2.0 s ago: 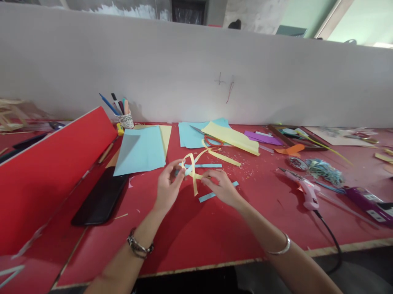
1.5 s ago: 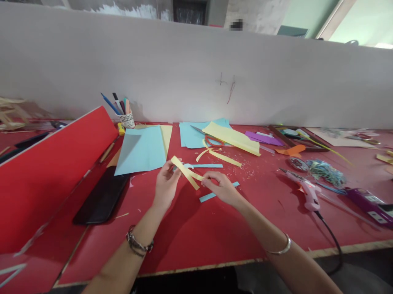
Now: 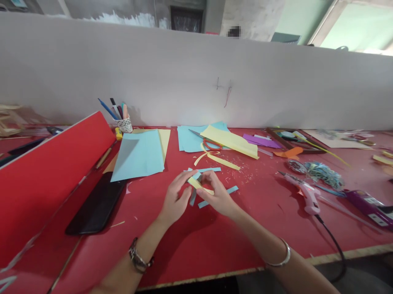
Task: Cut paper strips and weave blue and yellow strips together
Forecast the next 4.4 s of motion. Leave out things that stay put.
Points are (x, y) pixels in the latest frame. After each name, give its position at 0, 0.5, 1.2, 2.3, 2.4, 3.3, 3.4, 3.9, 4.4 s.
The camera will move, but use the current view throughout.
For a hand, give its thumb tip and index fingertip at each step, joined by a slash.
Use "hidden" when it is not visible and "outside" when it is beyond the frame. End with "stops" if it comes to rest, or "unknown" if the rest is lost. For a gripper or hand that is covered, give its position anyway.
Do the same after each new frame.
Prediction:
woven blue and yellow paper strips: (195, 183) (194, 180) (192, 185) (195, 185) (194, 185) (200, 177) stops
left hand: (190, 187)/(199, 172) (192, 181)/(193, 168) (193, 179)/(189, 161) (191, 178)/(184, 158) (189, 178)/(183, 158) (196, 183)/(198, 184) stops
right hand: (196, 189)/(201, 183) (196, 188)/(204, 200) (195, 194)/(196, 201) (194, 195)/(204, 202) (193, 196)/(205, 201) (197, 182)/(199, 194) (198, 182)/(200, 195) (200, 182)/(204, 201) (201, 180)/(199, 184)

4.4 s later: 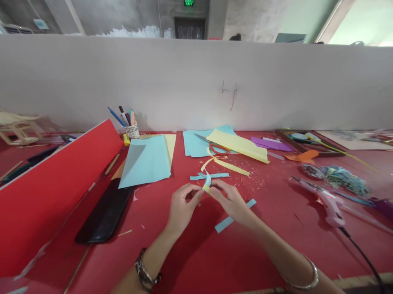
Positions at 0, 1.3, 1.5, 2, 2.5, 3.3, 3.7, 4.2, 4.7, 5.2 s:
woven blue and yellow paper strips: (207, 185) (206, 187) (206, 187) (205, 188) (190, 178) (180, 174) (183, 180) (191, 183) (193, 187) (196, 193)
folded yellow paper strip: (232, 167) (232, 167) (232, 167) (232, 167) (232, 167) (232, 167) (228, 169) (232, 165) (239, 165) (239, 164)
left hand: (204, 190)/(204, 195) (204, 190)/(208, 192) (205, 189)/(208, 193) (201, 189)/(204, 192) (185, 178)/(186, 181) (175, 174)/(176, 177) (179, 180)/(181, 183) (185, 184)/(189, 187) (186, 186)/(189, 192) (191, 192)/(193, 198)
right hand: (209, 187)/(207, 192) (207, 192)/(207, 200) (207, 192)/(207, 202) (205, 193)/(209, 205) (211, 191)/(208, 202) (239, 172)/(231, 164) (238, 173)/(235, 176) (238, 169)/(233, 171) (240, 164)/(237, 167) (243, 163)/(241, 164)

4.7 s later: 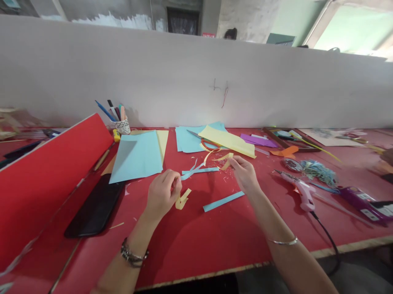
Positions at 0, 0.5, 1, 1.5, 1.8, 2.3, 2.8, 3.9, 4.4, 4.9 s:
folded yellow paper strip: (227, 158) (227, 157) (224, 161) (225, 161) (224, 161) (226, 161) (226, 161) (211, 167) stops
left hand: (177, 179)/(180, 185) (182, 184)/(184, 190) (178, 181)/(182, 186) (180, 182)/(182, 187) (181, 182)/(184, 187) (181, 183)/(183, 187) (181, 183)/(184, 188) (182, 182)/(185, 185) (180, 178)/(182, 183) (186, 177)/(188, 183)
right hand: (228, 158)/(226, 161) (231, 157)/(230, 158) (225, 163)/(224, 164) (226, 161)/(224, 160) (225, 162)/(224, 162) (228, 160)/(226, 162) (228, 160)/(226, 160) (228, 165)/(221, 167) (207, 175)/(205, 179) (211, 169)/(214, 180)

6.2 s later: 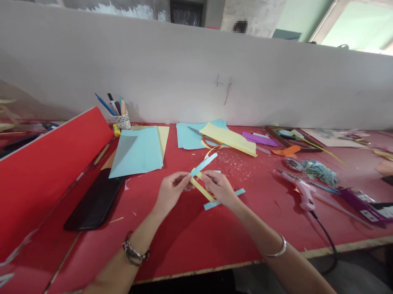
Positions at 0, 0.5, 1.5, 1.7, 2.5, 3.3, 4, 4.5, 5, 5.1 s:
woven blue and yellow paper strips: (193, 176) (194, 178) (196, 179) (197, 181) (198, 182) (197, 183) (191, 177) (195, 184) stops
folded yellow paper strip: (201, 176) (199, 180) (204, 193) (205, 196) (204, 197) (204, 196) hidden hidden hidden hidden
right hand: (201, 175)/(199, 182) (199, 179)/(202, 188) (200, 183)/(204, 191) (199, 184)/(202, 194) (197, 177)/(198, 180) (194, 180)/(195, 179) (221, 159)/(213, 153) (224, 154)/(216, 148) (216, 147)/(217, 144) (216, 147)/(218, 143)

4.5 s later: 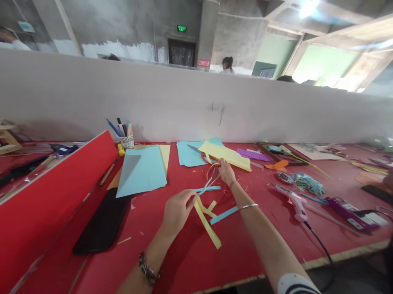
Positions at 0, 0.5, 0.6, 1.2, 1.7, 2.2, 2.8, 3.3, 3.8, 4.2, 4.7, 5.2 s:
woven blue and yellow paper strips: (198, 199) (197, 198) (198, 199) (190, 196) (189, 194) (188, 193) (189, 192) (186, 191) (186, 191) (186, 191) (186, 192) (188, 194)
curled yellow paper strip: (212, 164) (212, 161) (212, 162) (231, 166) (230, 173) (226, 172) (223, 180) (227, 174) (222, 171) (214, 177) (212, 179) (208, 181)
left hand: (194, 195)/(196, 198) (194, 195)/(195, 198) (194, 195)/(195, 199) (185, 190)/(187, 193) (186, 190)/(186, 192) (184, 189)/(185, 190) (185, 189)/(186, 190) (182, 189)/(183, 190) (183, 188)/(183, 190) (182, 188)/(183, 189) (182, 188)/(182, 189) (185, 189)/(185, 192)
right hand: (221, 170)/(214, 164) (214, 164)/(215, 160) (214, 163)/(215, 159) (233, 168)/(233, 168) (239, 172)/(240, 175) (236, 178)/(240, 183) (226, 182)/(227, 186) (228, 182)/(229, 186) (227, 176)/(222, 179) (223, 181)/(220, 184) (224, 183)/(221, 187) (217, 187)/(214, 190)

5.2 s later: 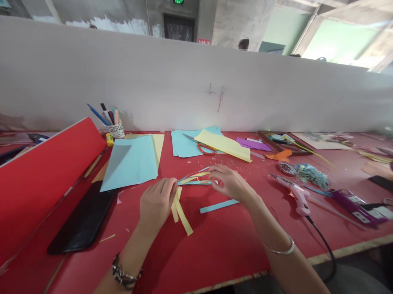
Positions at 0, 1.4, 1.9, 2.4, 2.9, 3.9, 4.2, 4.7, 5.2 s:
curled yellow paper strip: (200, 175) (197, 182) (188, 174) (197, 173) (194, 179) (191, 180) (192, 180) (193, 179) (196, 178)
left hand: (175, 183)/(175, 185) (174, 183)/(176, 186) (172, 180)/(174, 183) (175, 184)/(178, 187) (174, 182)/(175, 188) (180, 184)/(178, 193) stops
right hand: (213, 180)/(209, 184) (217, 170)/(221, 162) (191, 188)/(192, 179) (196, 180)/(190, 191) (193, 181)/(191, 196) (192, 182)/(193, 187) (193, 182)/(193, 190) (192, 183)/(195, 182) (192, 185)/(194, 177)

